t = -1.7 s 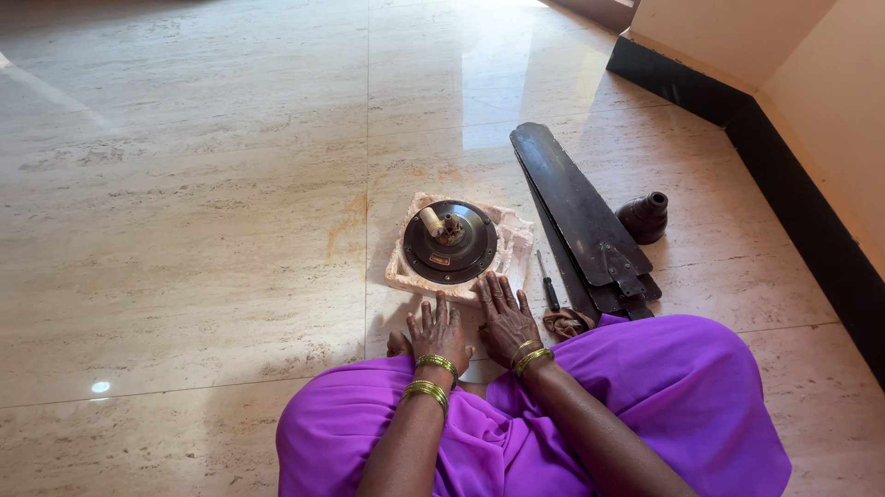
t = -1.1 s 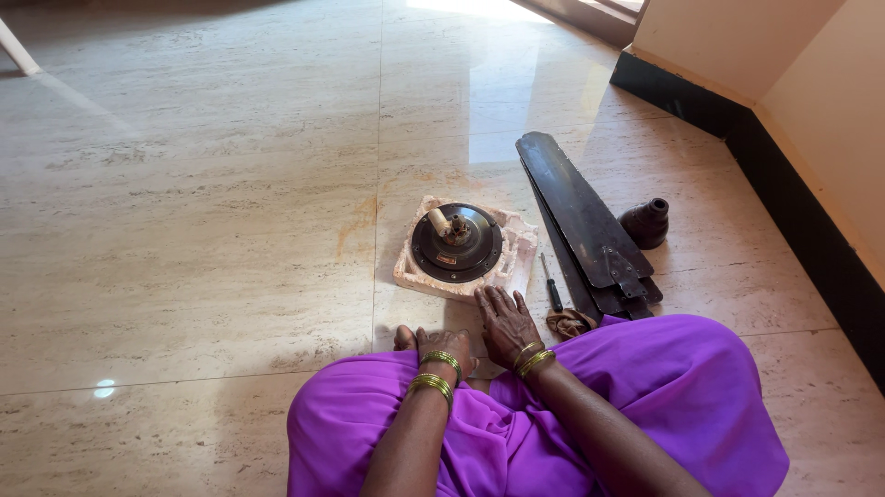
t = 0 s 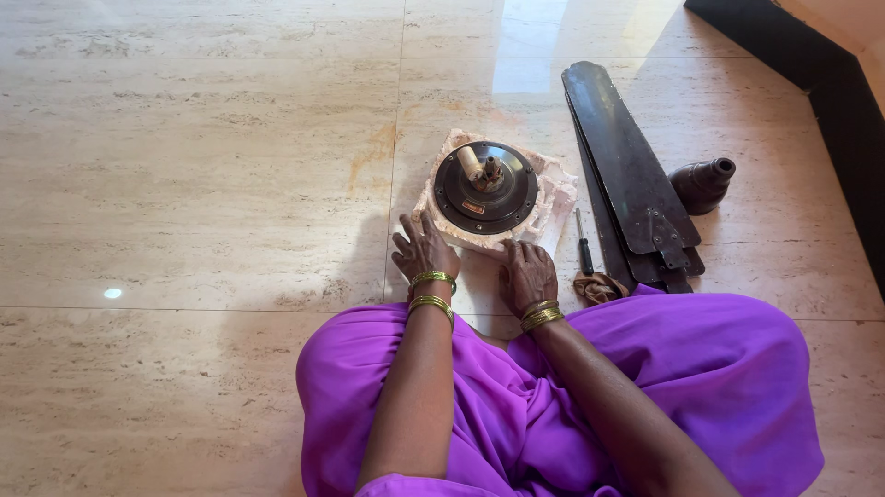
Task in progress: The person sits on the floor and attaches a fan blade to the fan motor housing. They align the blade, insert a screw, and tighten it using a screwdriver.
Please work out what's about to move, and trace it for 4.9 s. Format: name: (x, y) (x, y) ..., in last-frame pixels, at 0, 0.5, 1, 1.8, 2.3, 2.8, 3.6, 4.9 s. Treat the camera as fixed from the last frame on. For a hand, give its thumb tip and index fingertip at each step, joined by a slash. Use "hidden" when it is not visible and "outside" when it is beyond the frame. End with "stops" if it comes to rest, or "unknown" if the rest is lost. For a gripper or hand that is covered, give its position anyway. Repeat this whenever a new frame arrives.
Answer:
left hand: (446, 253)/(419, 211) (435, 242)/(423, 221) (431, 244)/(425, 219) (433, 256)/(424, 222) (444, 252)/(419, 232) (446, 259)/(433, 253) (471, 252)/(467, 253) (475, 279)/(473, 277)
right hand: (505, 269)/(507, 239) (505, 265)/(503, 244) (510, 269)/(504, 240) (518, 266)/(508, 241) (573, 243)/(575, 236) (512, 266)/(508, 267) (496, 271)/(496, 258) (644, 218)/(662, 203)

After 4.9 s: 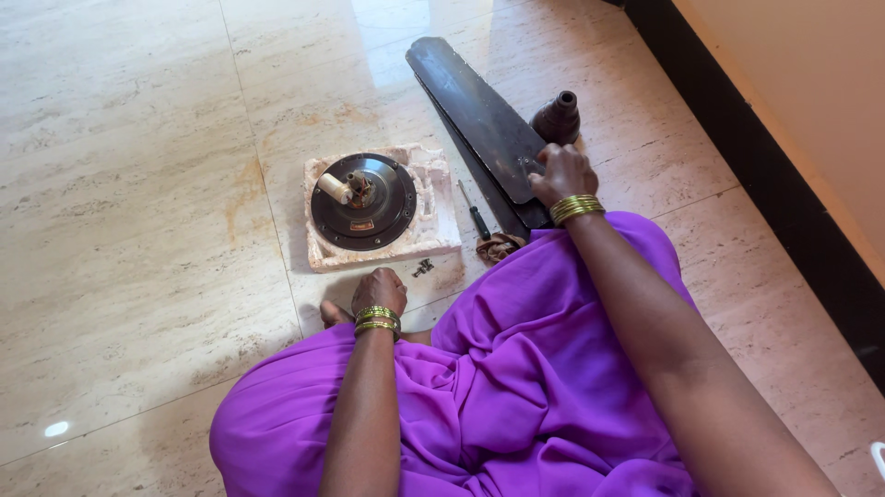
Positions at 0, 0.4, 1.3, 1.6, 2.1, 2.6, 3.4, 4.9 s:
dark fan blade: (481, 119) (481, 118) (477, 120) (476, 123) (463, 106) (296, 137) (124, 407) (40, 360)
left hand: (403, 290)/(400, 288) (404, 285)/(401, 286) (401, 288)/(397, 288) (402, 290)/(396, 289) (401, 291)/(395, 287) (360, 269)/(338, 241) (240, 318)/(228, 326) (152, 346)/(163, 345)
right hand: (529, 177)/(540, 157) (531, 204)/(560, 164) (529, 174)/(552, 184) (513, 173)/(518, 176) (506, 169)/(504, 174) (476, 231)/(467, 225) (450, 229)/(447, 228) (405, 264)/(400, 234)

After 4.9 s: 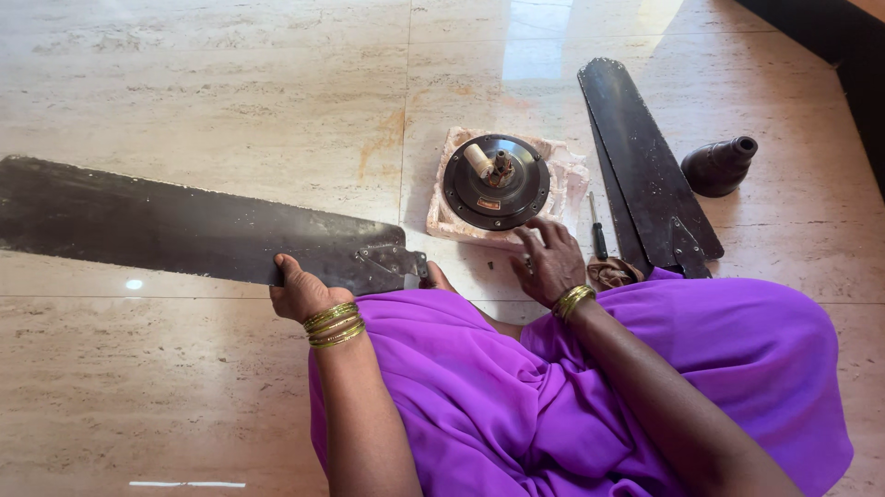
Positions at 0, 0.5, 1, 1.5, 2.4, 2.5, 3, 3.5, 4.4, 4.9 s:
dark fan blade: (201, 232) (223, 237) (233, 226) (229, 235) (253, 229) (255, 229) (267, 247) (264, 251) (278, 235) (259, 236)
round black fan motor housing: (496, 181) (484, 167) (481, 169) (486, 174) (496, 176) stops
white foam packing tray: (507, 193) (483, 169) (482, 171) (493, 183) (509, 189) stops
left hand: (277, 253)/(282, 255) (284, 247)/(284, 256) (287, 242)/(291, 247) (287, 246)/(291, 254) (326, 226)/(323, 230) (331, 223)/(329, 231) (347, 235)/(343, 251) (346, 238)/(337, 257) (348, 226)/(341, 240) (347, 215)/(339, 219)
right hand: (514, 260)/(519, 229) (448, 231)/(437, 203) (456, 227)/(429, 200) (448, 226)/(427, 197) (511, 268)/(506, 245) (510, 268)/(505, 247) (508, 267)/(504, 250) (463, 262)/(467, 257) (442, 224)/(453, 231) (442, 228)/(446, 231)

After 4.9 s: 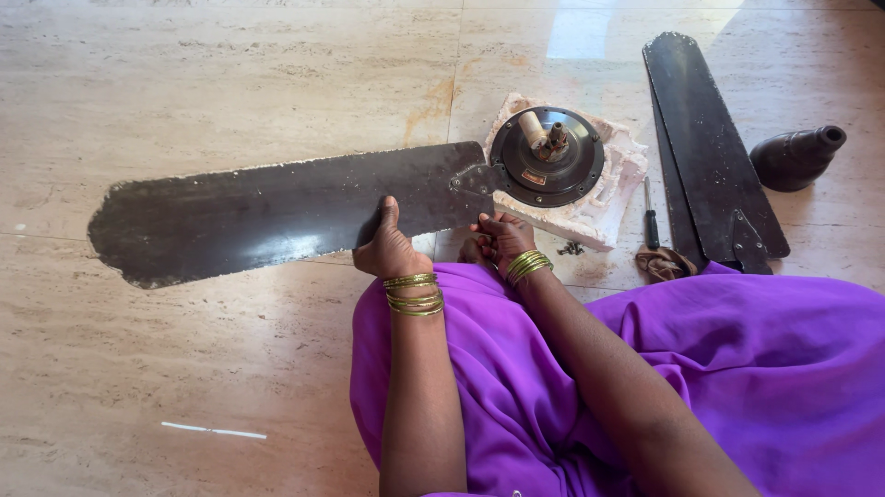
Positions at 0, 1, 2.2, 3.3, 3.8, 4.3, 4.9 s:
dark fan blade: (297, 211) (286, 209) (297, 210) (300, 207) (295, 207) (295, 198) (288, 169)
left hand: (388, 196)/(380, 200) (372, 202)/(368, 206) (368, 200)/(366, 211) (374, 198)/(373, 204) (375, 196)/(371, 198) (384, 190)/(379, 197) (384, 187)/(379, 195)
right hand: (481, 215)/(485, 217) (556, 256)/(555, 251) (548, 260)/(546, 255) (546, 260)/(544, 256) (547, 263)/(546, 250) (535, 259)/(535, 255) (536, 259)/(535, 255)

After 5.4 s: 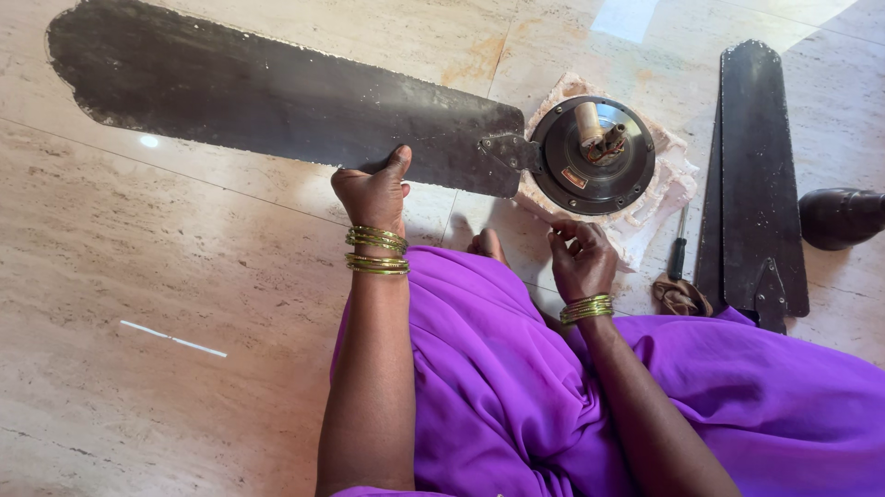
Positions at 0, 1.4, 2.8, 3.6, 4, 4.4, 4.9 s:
dark fan blade: (288, 101) (286, 114) (290, 133) (307, 152) (305, 150) (313, 154) (336, 196)
left hand: (406, 147)/(402, 157) (399, 149)/(388, 165) (390, 158)/(384, 167) (383, 176)/(378, 189) (384, 176)/(381, 189) (389, 180)/(387, 195) (391, 217)/(395, 227)
right hand: (553, 238)/(554, 227) (556, 177)/(557, 168) (550, 169)/(550, 158) stops

